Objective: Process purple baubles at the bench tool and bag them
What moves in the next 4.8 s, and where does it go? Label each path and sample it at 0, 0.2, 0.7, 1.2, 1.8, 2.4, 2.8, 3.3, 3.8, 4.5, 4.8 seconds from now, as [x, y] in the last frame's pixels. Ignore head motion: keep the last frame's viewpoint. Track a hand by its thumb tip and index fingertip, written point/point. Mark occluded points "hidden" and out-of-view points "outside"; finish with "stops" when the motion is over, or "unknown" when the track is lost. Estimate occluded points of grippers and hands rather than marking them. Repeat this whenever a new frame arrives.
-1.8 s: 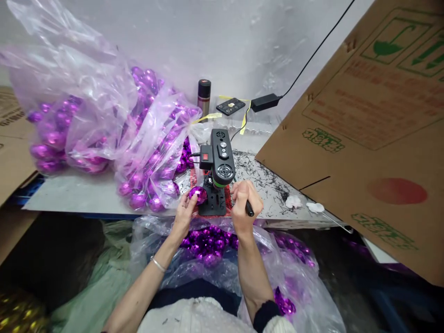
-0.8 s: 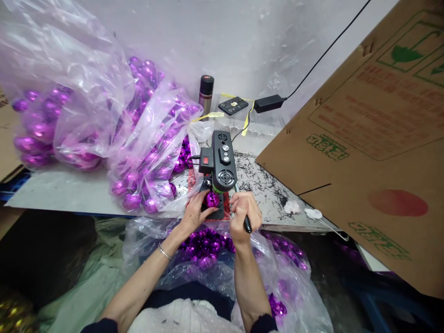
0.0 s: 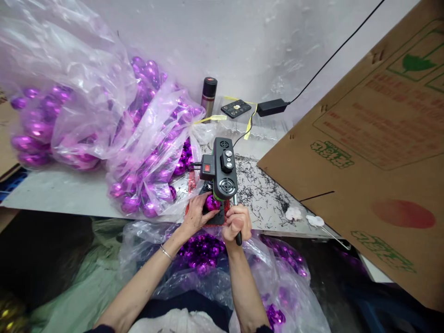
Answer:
shiny purple bauble: [212, 203] [212, 203] [212, 203] [213, 203] [211, 222] hidden hidden hidden hidden hidden hidden
shiny purple bauble: hidden hidden hidden hidden hidden hidden [178, 166] [200, 203] [210, 200] [213, 203] [213, 203]
black-handled drill press lever: [239, 237] [238, 237] [237, 237] [237, 236] [249, 234] [242, 235] [242, 235] [250, 232] [248, 234] [238, 237] [237, 237]
left hand: [216, 208]/[212, 194] [216, 209]/[211, 194] [216, 208]/[212, 194] [216, 207]/[212, 193] [211, 231]/[212, 213] [184, 168]/[180, 161] [182, 167]/[179, 155] [205, 204]/[200, 195] [214, 208]/[207, 193] stops
right hand: [238, 219]/[226, 224] [238, 220]/[225, 225] [237, 220]/[224, 225] [237, 220]/[224, 225] [246, 209]/[232, 222] [242, 212]/[228, 225] [240, 214]/[228, 225] [246, 205]/[233, 223] [245, 209]/[231, 223] [238, 220]/[224, 224] [237, 221]/[224, 224]

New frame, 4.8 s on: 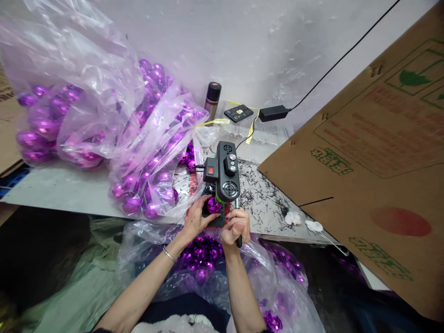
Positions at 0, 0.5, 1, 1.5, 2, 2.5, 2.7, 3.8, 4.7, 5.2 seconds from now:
shiny purple bauble: [214, 205] [213, 203] [212, 232] hidden hidden hidden hidden hidden hidden hidden
shiny purple bauble: hidden hidden hidden [190, 166] [186, 166] [199, 206] [206, 202] [214, 203] stops
black-handled drill press lever: [239, 240] [236, 237] [249, 238] [246, 237] [245, 238] [251, 234] [251, 235] [252, 236] [239, 239] [239, 239]
left hand: [215, 212]/[211, 196] [216, 212]/[211, 197] [209, 240]/[214, 222] [186, 170]/[188, 161] [195, 170]/[188, 159] [203, 208]/[197, 196] [211, 206]/[203, 194] [214, 210]/[210, 195] stops
right hand: [239, 223]/[225, 226] [239, 223]/[225, 228] [247, 213]/[233, 227] [245, 213]/[231, 226] [245, 214]/[231, 226] [249, 209]/[234, 224] [249, 209]/[235, 224] [249, 211]/[233, 222] [239, 223]/[226, 226] [239, 222]/[226, 226]

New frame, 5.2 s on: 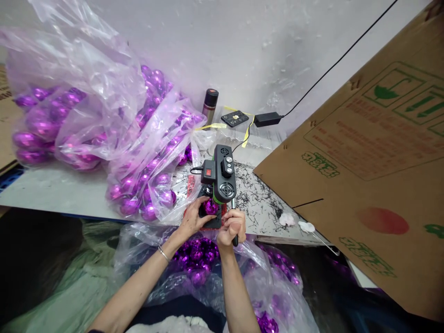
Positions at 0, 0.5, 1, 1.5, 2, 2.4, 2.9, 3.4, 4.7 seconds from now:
shiny purple bauble: [211, 207] [211, 207] [211, 205] [202, 252] hidden hidden hidden hidden hidden
shiny purple bauble: hidden hidden hidden hidden hidden [186, 158] [163, 188] [174, 203] [210, 206]
black-handled drill press lever: [235, 239] [234, 238] [233, 237] [240, 236] [239, 238] [238, 237] [239, 237] [243, 236] [246, 233]
left hand: [213, 214]/[208, 199] [212, 214]/[208, 199] [213, 213]/[208, 198] [202, 264]/[209, 245] [185, 161]/[184, 153] [186, 167]/[186, 156] [155, 184]/[165, 179] [173, 205]/[176, 199] [215, 214]/[209, 196]
right hand: [235, 222]/[223, 227] [236, 223]/[222, 227] [237, 220]/[223, 226] [239, 215]/[227, 227] [238, 215]/[227, 229] [237, 216]/[226, 229] [236, 215]/[225, 227] [240, 213]/[228, 226] [242, 209]/[231, 223]

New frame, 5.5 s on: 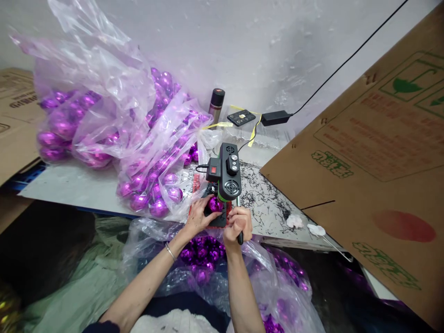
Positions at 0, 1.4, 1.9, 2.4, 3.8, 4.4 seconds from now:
shiny purple bauble: [216, 203] [215, 203] [208, 215] hidden hidden hidden
shiny purple bauble: hidden hidden hidden hidden [173, 194] [167, 187]
black-handled drill press lever: [240, 237] [236, 234] [252, 228] [250, 230] stops
left hand: [218, 211]/[214, 195] [217, 210]/[213, 196] [214, 227]/[207, 204] [193, 304]/[206, 270] [169, 204]/[178, 186] [161, 183]/[168, 178]
right hand: [240, 218]/[227, 224] [237, 222]/[225, 225] [246, 204]/[234, 214] [248, 207]/[234, 217] [245, 208]/[231, 218] [245, 209]/[232, 221]

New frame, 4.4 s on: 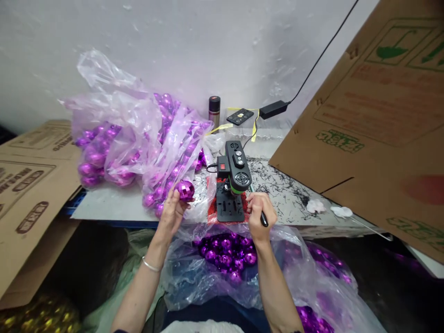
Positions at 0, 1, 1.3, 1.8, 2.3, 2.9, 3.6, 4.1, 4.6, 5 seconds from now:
shiny purple bauble: [185, 191] [226, 201] [228, 200] [231, 202] [232, 203] [232, 203] [232, 202] hidden hidden hidden
left hand: [179, 189]/[185, 184] [231, 207]/[223, 194] [233, 207]/[226, 192] [236, 207]/[228, 193] [236, 207]/[228, 194] [234, 207]/[228, 195] [237, 208]/[229, 194] [221, 227]/[222, 211] [186, 194]/[184, 186] [195, 187]/[191, 175]
right hand: [257, 198]/[248, 211] [258, 194]/[249, 205] [257, 196]/[248, 206] [256, 199]/[248, 209] [255, 208]/[244, 215] [254, 210]/[244, 216] [257, 206]/[247, 217] [258, 200]/[248, 214] stops

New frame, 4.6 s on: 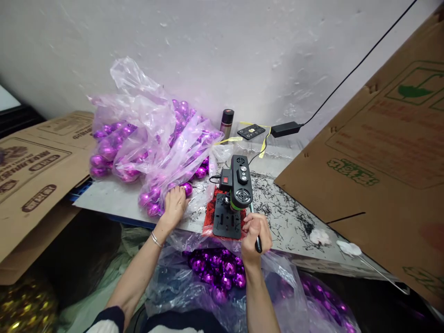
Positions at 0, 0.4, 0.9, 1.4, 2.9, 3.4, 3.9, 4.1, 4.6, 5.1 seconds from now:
shiny purple bauble: [185, 190] [193, 187] [205, 206] [221, 212] [230, 217] [231, 217] [227, 223] [225, 256] hidden hidden
shiny purple bauble: hidden hidden hidden hidden hidden hidden hidden hidden [206, 167] [192, 185]
black-handled drill press lever: [258, 243] [258, 244] [261, 242] [262, 243] [254, 249] [254, 247] [269, 238] [259, 244] [257, 243] [263, 239]
left hand: [186, 200]/[185, 191] [196, 194]/[194, 181] [201, 201]/[206, 198] [226, 218]/[216, 203] [234, 224]/[228, 208] [234, 224]/[229, 208] [228, 231]/[227, 214] [227, 262]/[223, 229] [208, 176]/[205, 166] [191, 179]/[196, 183]
right hand: [255, 222]/[243, 233] [254, 222]/[242, 233] [257, 218]/[245, 231] [257, 219]/[246, 229] [252, 230]/[241, 234] [253, 231]/[242, 234] [261, 212]/[250, 229] [258, 219]/[246, 231] [254, 221]/[243, 234] [256, 215]/[246, 228]

